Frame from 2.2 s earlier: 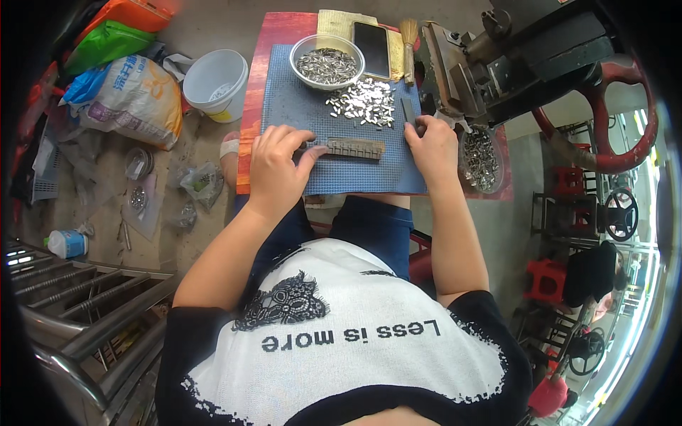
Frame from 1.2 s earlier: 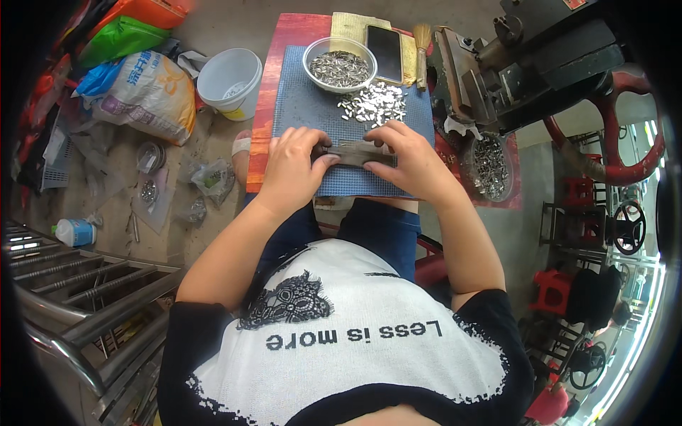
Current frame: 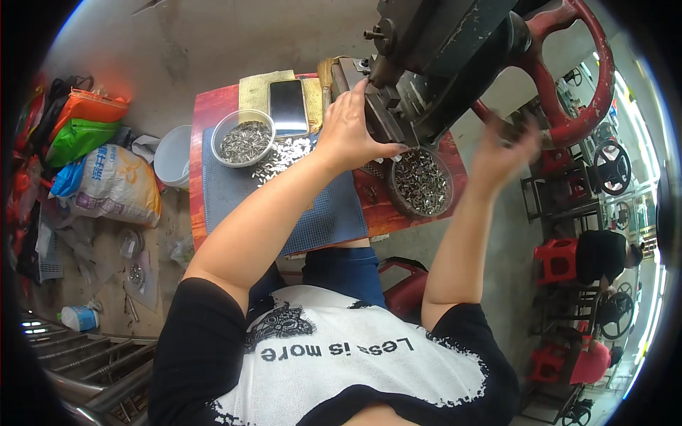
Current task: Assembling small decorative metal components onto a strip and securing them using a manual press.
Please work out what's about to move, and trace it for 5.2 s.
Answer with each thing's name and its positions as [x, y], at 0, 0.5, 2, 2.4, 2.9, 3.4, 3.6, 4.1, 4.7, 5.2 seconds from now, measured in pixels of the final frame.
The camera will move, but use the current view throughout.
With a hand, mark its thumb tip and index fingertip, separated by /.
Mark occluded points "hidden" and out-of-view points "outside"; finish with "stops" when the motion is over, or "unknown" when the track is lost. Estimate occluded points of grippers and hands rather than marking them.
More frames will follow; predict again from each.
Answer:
slotted dark metal jig bar: [380, 117] [379, 116] [381, 117] [381, 116] [380, 114] [375, 95] [375, 95] [384, 117] [434, 156] [447, 173]
flat grey metal cover strip: [383, 113] [382, 113] [384, 114] [384, 114] [383, 111] [378, 93] [378, 93] [387, 114] [435, 152] [358, 167]
left hand: [399, 150]/[360, 79] [397, 149]/[355, 81] [395, 149]/[354, 83] [395, 150]/[356, 81] [398, 148]/[354, 79] [393, 122]/[356, 58] [394, 122]/[356, 60] [400, 151]/[355, 82] [429, 192]/[434, 108] [364, 187]/[347, 119]
right hand: [486, 110]/[524, 115] [545, 118]/[574, 133] [402, 120]/[402, 112] [404, 119]/[404, 109] [544, 118]/[572, 135] [592, 81]/[597, 82] [586, 98]/[590, 102] [559, 118]/[572, 120] [464, 151]/[466, 150] [450, 160]/[438, 167]

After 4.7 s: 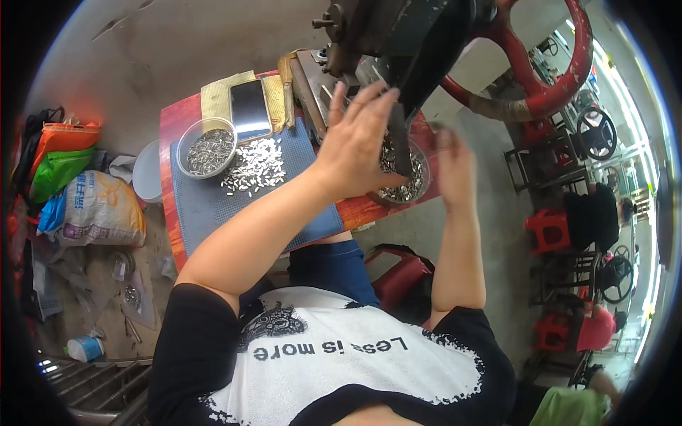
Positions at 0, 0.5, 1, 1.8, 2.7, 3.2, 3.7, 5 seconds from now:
slotted dark metal jig bar: [399, 141] [421, 156] [417, 150] [350, 166] [243, 222] stops
flat grey metal cover strip: [400, 136] [322, 162] [292, 163] stops
left hand: [401, 178]/[393, 90] [332, 180]/[306, 114] [301, 193]/[285, 149] [217, 218]/[215, 210] [208, 154]/[206, 151] [252, 194]/[253, 188] [241, 213]/[237, 205] [255, 185]/[251, 177]
right hand: [434, 131]/[437, 130] [421, 141]/[409, 150] [423, 137]/[407, 143] [373, 167]/[366, 152] [272, 196]/[269, 188] [283, 193]/[280, 187] [289, 204]/[290, 198] [279, 185]/[279, 179]

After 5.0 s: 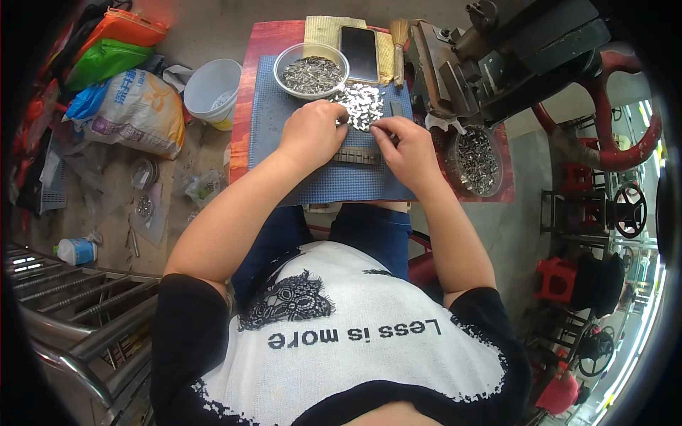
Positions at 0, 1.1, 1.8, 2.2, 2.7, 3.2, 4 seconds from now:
left hand: [346, 125]/[343, 116] [329, 150]/[324, 142] [352, 130]/[349, 124] [334, 135]/[336, 132] [334, 133]/[332, 125] [328, 145]/[325, 139] [333, 158]/[331, 147]
right hand: [374, 133]/[375, 129] [366, 133]/[368, 126] [373, 135]/[375, 130] [371, 129]/[375, 123] [360, 157]/[362, 148] [359, 142]/[358, 136] [352, 159]/[353, 149]

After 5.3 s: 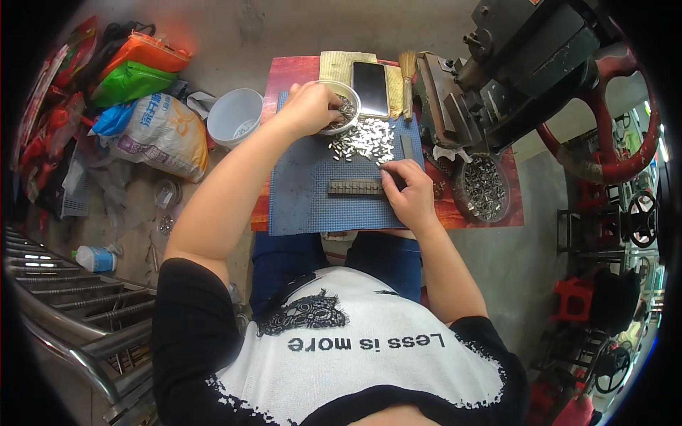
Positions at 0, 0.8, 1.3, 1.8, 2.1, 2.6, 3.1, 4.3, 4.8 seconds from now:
slotted dark metal jig bar: [357, 187] [357, 187] [357, 187] [357, 187] [357, 187] [357, 187] [340, 188] stops
left hand: [337, 118]/[337, 107] [336, 113]/[338, 104] [338, 107]/[340, 99] [334, 101]/[337, 93] [333, 102]/[330, 97] [336, 108]/[331, 99] [340, 194]/[328, 181] stops
right hand: [385, 174]/[386, 168] [338, 103]/[344, 105] [334, 97]/[343, 100] [332, 86]/[339, 94] [331, 90]/[335, 93] [334, 95]/[338, 99] [340, 180]/[346, 174] [358, 183]/[361, 177] [363, 183]/[367, 176]

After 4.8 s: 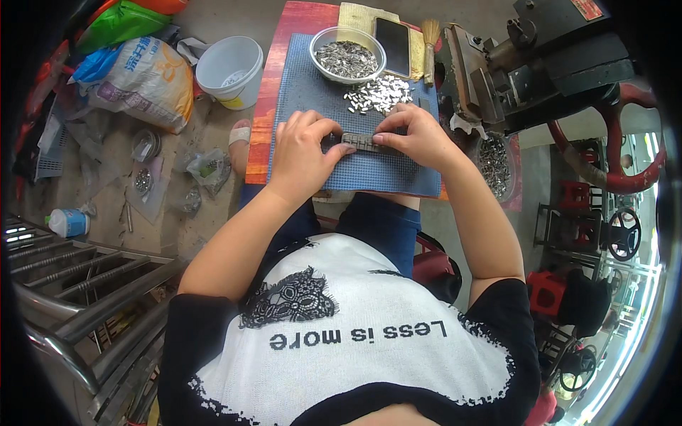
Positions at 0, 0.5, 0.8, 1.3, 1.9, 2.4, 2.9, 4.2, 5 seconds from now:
slotted dark metal jig bar: [360, 143] [365, 144] [367, 145] [363, 144] [369, 145] [366, 144] [361, 149] [482, 91] [474, 95]
flat grey metal cover strip: [424, 108] [424, 108] [424, 108] [424, 108] [427, 116] [398, 132] [374, 143] [507, 91] [507, 96]
left hand: [348, 149]/[337, 138] [349, 150]/[337, 139] [349, 149]/[337, 137] [346, 150]/[333, 123] [348, 150]/[337, 136] [339, 135]/[337, 132] [348, 140]/[340, 133] [486, 132]/[476, 53] [483, 129]/[474, 52]
right hand: [374, 141]/[377, 135] [386, 143]/[390, 137] [399, 146]/[401, 140] [351, 132]/[353, 126] [420, 123]/[433, 118] [400, 144]/[399, 127] [378, 155]/[374, 138] [489, 101]/[496, 101] [496, 93]/[492, 99]

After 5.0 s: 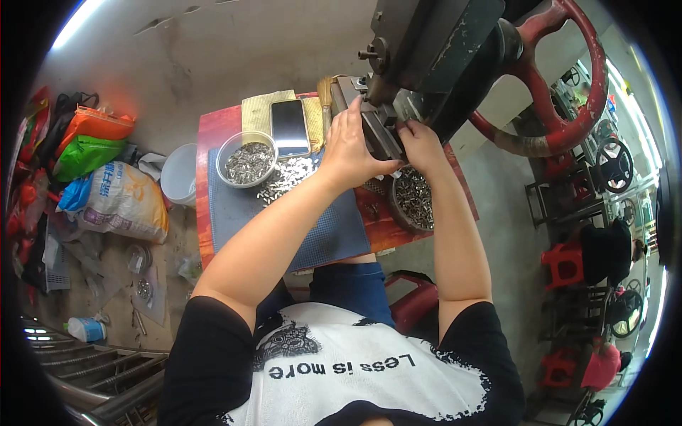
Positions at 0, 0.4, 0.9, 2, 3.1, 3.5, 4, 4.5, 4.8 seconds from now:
slotted dark metal jig bar: [380, 134] [379, 134] [370, 112] [377, 134] [434, 182] [444, 181] [396, 186] [300, 221] [289, 226]
flat grey metal cover strip: [383, 131] [381, 129] [373, 110] [380, 130] [433, 175] [347, 183] [340, 185] stops
left hand: [394, 166]/[355, 96] [397, 166]/[352, 97] [389, 138]/[347, 74] [397, 166]/[345, 101] [429, 209]/[438, 132] [357, 209]/[333, 148] [271, 205]/[268, 197] [260, 222]/[255, 220] [247, 155]/[241, 152]
right hand: [399, 121]/[402, 127] [535, 127]/[559, 134] [580, 80]/[586, 81] [537, 127]/[550, 131] [439, 169]/[435, 170] [448, 170]/[436, 172] [388, 198]/[392, 182] [308, 230]/[299, 213] [294, 226]/[286, 209]

